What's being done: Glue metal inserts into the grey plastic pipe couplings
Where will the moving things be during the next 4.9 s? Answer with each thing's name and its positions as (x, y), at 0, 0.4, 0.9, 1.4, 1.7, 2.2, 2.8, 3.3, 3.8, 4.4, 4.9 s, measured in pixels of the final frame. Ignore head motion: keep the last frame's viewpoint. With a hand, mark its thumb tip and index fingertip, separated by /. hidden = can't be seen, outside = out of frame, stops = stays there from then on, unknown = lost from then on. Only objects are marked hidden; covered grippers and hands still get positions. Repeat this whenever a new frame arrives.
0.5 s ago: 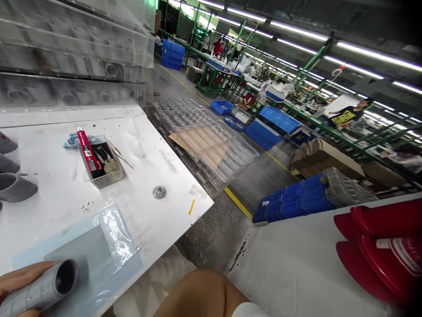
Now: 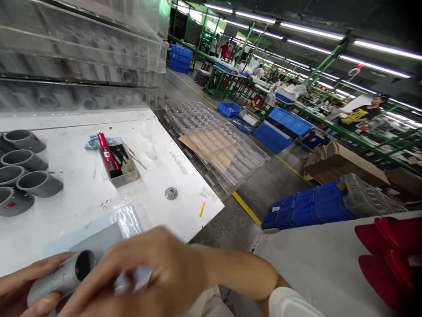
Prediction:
grey plastic pipe coupling: hidden hidden (63, 276) (64, 275) (66, 276) (66, 277) (65, 275) (69, 274) (81, 265) (67, 261) (68, 258)
round metal insert: (171, 193) (172, 192) (125, 241) (110, 255) (109, 257) (107, 260) (108, 254) (105, 256) (102, 258) (91, 254) (92, 253)
thin metal rod tool: (136, 158) (136, 158) (136, 158) (136, 158) (136, 158) (136, 158) (136, 158) (136, 158) (136, 152) (137, 140) (69, 241)
right hand: (86, 294)/(82, 278) (172, 193)/(167, 187) (124, 242)/(113, 233) (107, 260)/(94, 251) (103, 264)/(91, 256) (101, 266)/(88, 258) (99, 256)/(93, 253) (98, 273)/(90, 266) (119, 154)/(122, 153) (126, 135)/(122, 134) (55, 241)/(16, 256)

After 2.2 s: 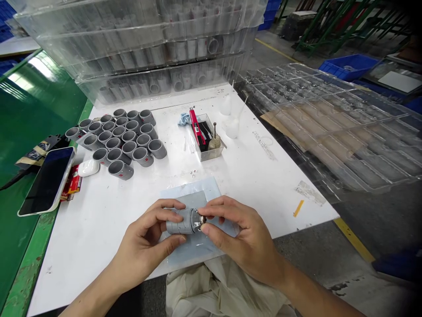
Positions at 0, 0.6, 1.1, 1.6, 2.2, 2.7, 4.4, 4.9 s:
grey plastic pipe coupling: (180, 221) (178, 221) (178, 222) (182, 220) (170, 210) (170, 207) (180, 218) (182, 218)
round metal insert: (198, 220) (199, 216) (195, 216) (193, 217) (185, 210) (185, 209) hidden hidden
thin metal rod tool: (223, 143) (223, 143) (223, 143) (229, 132) (241, 112) (185, 197) (208, 201) (191, 202)
left hand: (182, 235)/(180, 223) (183, 231)/(177, 209) (184, 229)/(181, 201) (192, 229)/(194, 203) (182, 221)/(182, 193) (180, 220)/(179, 188) (183, 229)/(192, 201) (184, 229)/(193, 201)
right hand: (204, 225)/(196, 215) (202, 217)/(198, 212) (197, 228)/(187, 219) (215, 129)/(215, 129) (244, 103)/(240, 101) (183, 194)/(169, 196) (213, 193)/(205, 193) (193, 198)/(189, 205)

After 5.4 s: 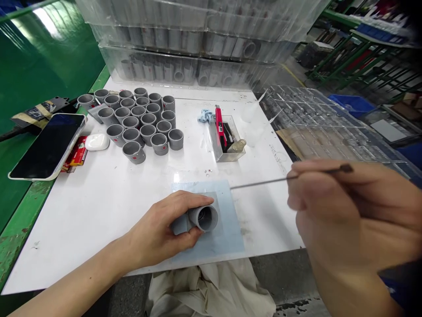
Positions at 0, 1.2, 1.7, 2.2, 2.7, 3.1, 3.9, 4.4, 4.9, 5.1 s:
grey plastic pipe coupling: (204, 217) (189, 219) (124, 249) (5, 305) hidden hidden hidden hidden hidden hidden
grey plastic pipe coupling: (134, 152) (134, 152) (134, 152) (134, 152) (172, 195) (188, 215) (192, 226) stops
white glue bottle: (255, 134) (257, 135) (270, 132) (291, 124) (311, 127) (319, 218) (275, 246) (273, 243) (275, 239) (271, 238)
left hand: (195, 227)/(214, 203) (169, 215)/(191, 193) unknown

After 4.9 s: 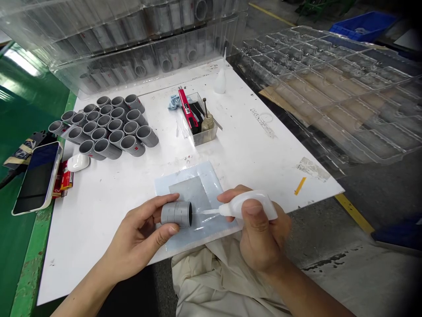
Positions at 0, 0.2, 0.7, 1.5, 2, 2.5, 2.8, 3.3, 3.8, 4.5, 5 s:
white glue bottle: (249, 206) (246, 206) (243, 204) (243, 203) (247, 203) (248, 209) (244, 205) (239, 204) (238, 203) (243, 199) (240, 200)
right hand: (245, 201)/(223, 203) (240, 200)/(220, 204) (236, 196)/(218, 203) (235, 196)/(217, 202) (243, 198)/(221, 196) (241, 206)/(221, 202) (238, 201)/(217, 198) (232, 197)/(214, 199) (231, 197)/(213, 199) (239, 189)/(218, 195) (234, 189)/(214, 199)

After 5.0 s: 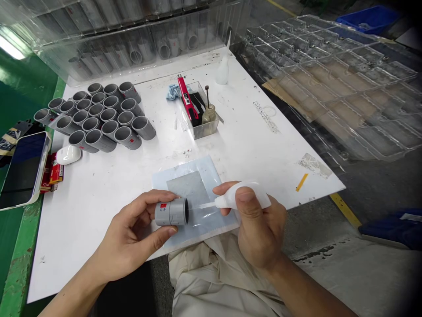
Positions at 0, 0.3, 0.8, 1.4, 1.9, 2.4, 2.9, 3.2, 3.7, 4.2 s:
white glue bottle: (243, 196) (246, 198) (248, 192) (241, 194) (250, 193) (249, 207) (248, 206) (249, 205) (252, 204) (248, 201)
left hand: (173, 224)/(173, 199) (173, 224)/(174, 200) (172, 227)/(167, 219) (172, 228)/(165, 226) (174, 227)/(173, 199) (175, 224)/(176, 197) (174, 225)/(175, 199) (172, 225)/(176, 204) (173, 224)/(176, 201) (172, 226)/(176, 205)
right hand: (238, 185)/(215, 195) (242, 187)/(218, 200) (247, 180)/(219, 189) (237, 183)/(214, 193) (253, 181)/(223, 189) (240, 207)/(224, 192) (239, 202)/(220, 196) (243, 201)/(222, 199) (249, 201)/(225, 194) (242, 197)/(222, 192)

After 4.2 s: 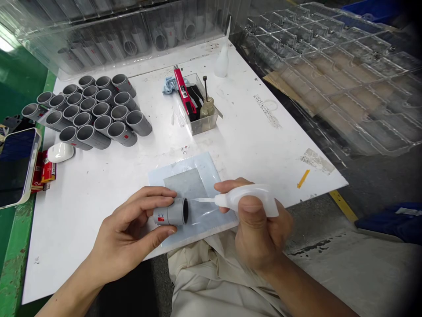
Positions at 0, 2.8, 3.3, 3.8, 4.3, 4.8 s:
white glue bottle: (249, 199) (235, 97) stops
round metal insert: hidden hidden outside (252, 158) (243, 163) (195, 207)
right hand: (242, 196)/(220, 190) (394, 61)/(407, 57) (411, 38)/(420, 35) (260, 159)/(253, 159) (246, 163)/(247, 163) (203, 212)/(195, 205)

